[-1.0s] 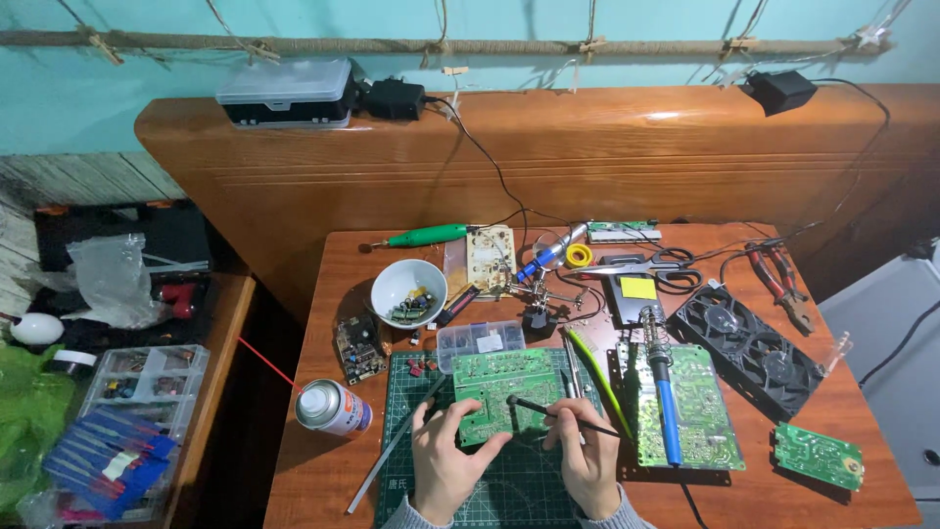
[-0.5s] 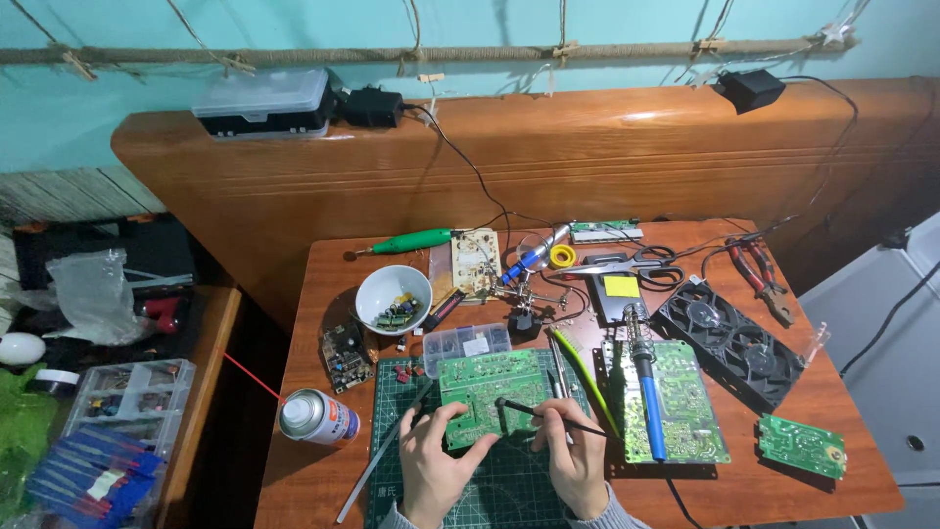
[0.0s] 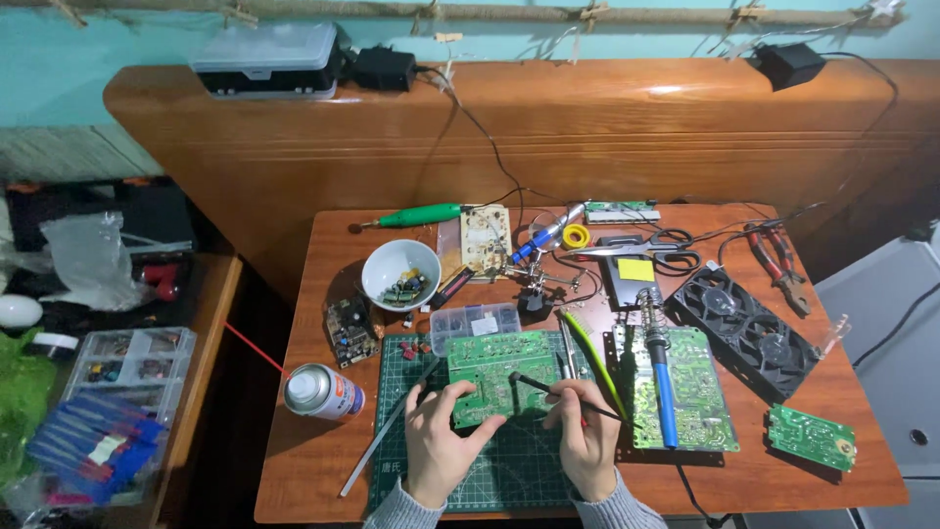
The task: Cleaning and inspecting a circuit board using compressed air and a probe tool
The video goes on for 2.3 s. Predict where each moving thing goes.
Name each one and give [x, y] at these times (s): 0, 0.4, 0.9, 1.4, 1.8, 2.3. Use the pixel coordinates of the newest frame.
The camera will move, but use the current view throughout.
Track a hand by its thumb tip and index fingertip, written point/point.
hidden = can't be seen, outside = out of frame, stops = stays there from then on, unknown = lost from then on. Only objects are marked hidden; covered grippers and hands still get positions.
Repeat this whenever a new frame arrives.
green rectangular circuit board: [502, 376] [502, 377] [502, 377] [496, 381] [491, 391] [493, 398]
thin black brush: [566, 397] [563, 400] [564, 402] [594, 402] [574, 406] [573, 405]
left hand: [501, 418]/[473, 390] [502, 417]/[472, 390] [502, 417]/[473, 391] [473, 408]/[456, 384] [458, 398]/[437, 367] [483, 391]/[446, 353]
right hand: [571, 390]/[552, 390] [562, 395]/[544, 397] [564, 394]/[547, 397] [607, 404]/[584, 390] [548, 397]/[548, 387] [545, 398]/[549, 391]

